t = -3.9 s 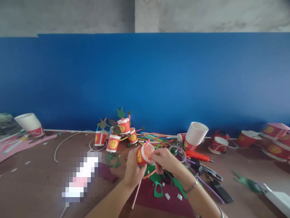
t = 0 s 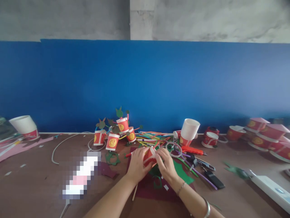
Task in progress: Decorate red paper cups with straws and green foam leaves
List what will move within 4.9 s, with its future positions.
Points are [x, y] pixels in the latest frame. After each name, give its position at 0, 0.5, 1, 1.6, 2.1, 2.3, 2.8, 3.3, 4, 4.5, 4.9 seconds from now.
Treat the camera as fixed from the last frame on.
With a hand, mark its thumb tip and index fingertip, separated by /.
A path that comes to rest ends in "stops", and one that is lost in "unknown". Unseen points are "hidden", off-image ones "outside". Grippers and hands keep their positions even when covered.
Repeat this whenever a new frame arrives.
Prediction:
orange straw: [154, 165] [152, 167] [150, 160] [149, 160] [149, 159] [150, 160] [149, 161] [150, 162] [149, 164] [149, 169] [149, 169]
left hand: [153, 161]/[149, 149] [148, 157]/[148, 158] [147, 159]/[148, 162] [144, 159]/[144, 166] [145, 159]/[146, 165] [146, 159]/[148, 164] [144, 161]/[144, 168] [146, 161]/[144, 169] [148, 158]/[150, 165] [147, 157]/[145, 165] [147, 156]/[142, 163]
right hand: [158, 153]/[156, 159] [154, 156]/[152, 160] [151, 160]/[149, 162] [151, 160]/[146, 160] [151, 159]/[149, 160] [151, 160]/[148, 160] [150, 162]/[147, 164] [150, 161]/[151, 166] [151, 161]/[148, 163] stops

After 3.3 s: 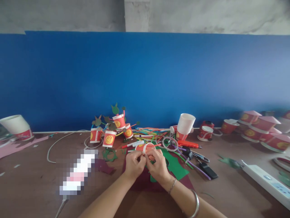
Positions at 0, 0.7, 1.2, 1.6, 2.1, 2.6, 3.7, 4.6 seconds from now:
red paper cup with gold emblem: [145, 148] [146, 145] [145, 145] [146, 145] [143, 146] [144, 145] [145, 143] [147, 155]
orange straw: [145, 156] [145, 158] [144, 163] [145, 164] [146, 163] [149, 160] [154, 162] [169, 177]
left hand: [142, 156]/[140, 164] [145, 153]/[146, 159] [143, 152]/[141, 160] [143, 152]/[139, 158] [145, 155]/[143, 162] [146, 156]/[141, 163] [143, 153]/[141, 140] [154, 168]/[150, 144]
right hand: [147, 155]/[147, 161] [147, 156]/[145, 158] [147, 155]/[144, 157] [147, 155]/[143, 157] [147, 153]/[148, 156] [149, 148]/[149, 153] [153, 148]/[152, 151] [150, 149]/[146, 145]

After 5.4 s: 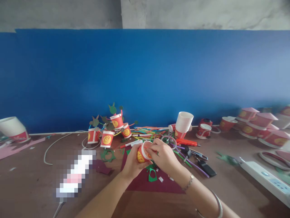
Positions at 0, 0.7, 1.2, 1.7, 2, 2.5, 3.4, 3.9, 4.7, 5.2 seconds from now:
red paper cup with gold emblem: [144, 153] [146, 156] [150, 157] [158, 171] [160, 175] [146, 155] [149, 157] [149, 154] [144, 149] [149, 156]
pinkish-red straw: hidden hidden [150, 148] [153, 154] [157, 150] [130, 143] [137, 141] [135, 145] [127, 146] [129, 156]
orange straw: [160, 173] [156, 170] [167, 172] [174, 195] [177, 194] [176, 187] [174, 173] [166, 166] [156, 156] [157, 154]
left hand: [152, 163]/[144, 145] [156, 168]/[149, 149] [156, 170]/[150, 152] [159, 184]/[160, 162] [161, 188]/[160, 166] [151, 163]/[144, 147] [155, 168]/[150, 150] [153, 163]/[147, 148] [150, 157]/[146, 145] [154, 168]/[152, 150]
right hand: [148, 148]/[149, 156] [151, 151]/[151, 158] [153, 145]/[151, 146] [150, 145]/[153, 153] [158, 135]/[155, 141] [147, 162]/[146, 157] [150, 151]/[149, 156] [153, 146]/[150, 144] [153, 143]/[147, 137] [152, 144]/[148, 145]

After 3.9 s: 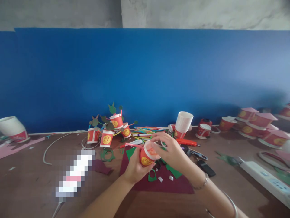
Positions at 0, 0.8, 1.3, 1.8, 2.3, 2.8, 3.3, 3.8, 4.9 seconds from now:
red paper cup with gold emblem: [149, 154] [144, 149] [149, 156] [147, 153] [143, 149] [149, 155] [145, 148] [153, 154] [151, 158]
pinkish-red straw: [134, 145] [127, 146] [129, 155] [128, 148] [123, 143] [130, 148] [125, 143] [132, 150] [144, 143]
orange straw: [166, 166] [156, 156] [157, 153] [158, 151] [159, 148] [169, 158] [152, 140] [154, 142] hidden
left hand: [153, 163]/[146, 148] [149, 157]/[145, 145] [154, 168]/[152, 150] [152, 161]/[148, 146] [149, 157]/[144, 144] [154, 166]/[150, 148] [151, 158]/[145, 142] [149, 157]/[150, 147] [142, 149]/[147, 144]
right hand: [153, 145]/[150, 144] [152, 142]/[147, 137] [151, 143]/[147, 145] [152, 139]/[149, 141] [156, 148]/[149, 150] [154, 144]/[152, 144] [152, 140]/[151, 132] [150, 150]/[149, 142] [150, 160]/[145, 146]

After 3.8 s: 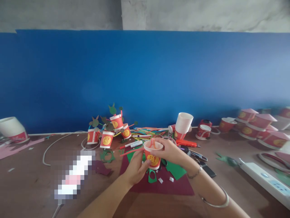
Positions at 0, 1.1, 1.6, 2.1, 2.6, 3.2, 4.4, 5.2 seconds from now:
red paper cup with gold emblem: [153, 155] [151, 159] [150, 160] [144, 163] [148, 175] [149, 182] [150, 178] [145, 170]
pinkish-red straw: [132, 151] [144, 144] [138, 142] [130, 141] [139, 147] [145, 148] [150, 155] [146, 147]
orange straw: [154, 143] hidden [158, 151] [153, 153] [153, 158] [149, 159] [153, 159] [151, 150]
left hand: [149, 158]/[150, 148] [142, 150]/[147, 145] [138, 148]/[144, 144] [132, 149]/[137, 149] [139, 158]/[139, 152] [143, 153]/[147, 162] [151, 157]/[153, 155] [143, 146]/[149, 149]
right hand: [150, 151]/[149, 143] [150, 162]/[145, 147] [158, 153]/[164, 162] [155, 152]/[158, 161] [152, 155]/[152, 157] [148, 166]/[154, 170] [148, 165]/[160, 165] [147, 155]/[152, 158]

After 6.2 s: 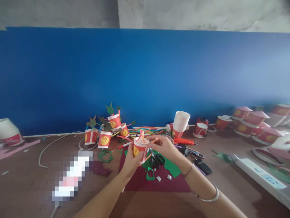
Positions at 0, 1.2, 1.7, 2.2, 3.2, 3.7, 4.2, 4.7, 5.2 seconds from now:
red paper cup with gold emblem: [140, 150] [142, 172] [143, 173] [145, 173] [145, 155] [142, 156] [146, 160] [147, 167] [147, 171]
pinkish-red straw: [126, 145] [142, 145] [145, 150] [145, 149] [136, 146] [133, 145] [136, 147] [140, 148] [142, 149]
orange straw: [153, 141] [147, 152] [147, 153] [147, 152] [149, 142] [148, 142] [148, 142] [144, 152] [146, 152]
left hand: [144, 151]/[139, 143] [140, 147]/[145, 151] [140, 149]/[142, 153] [143, 148]/[147, 153] [138, 149]/[142, 149] [135, 146]/[140, 145] [138, 147]/[142, 149] [142, 149]/[145, 151] [142, 153]/[147, 156]
right hand: [148, 144]/[146, 142] [142, 151]/[144, 156] [144, 150]/[144, 159] [143, 150]/[147, 160] [142, 164]/[140, 147] [147, 147]/[141, 149] [147, 143]/[144, 148] [146, 151]/[148, 161] [148, 158]/[154, 164]

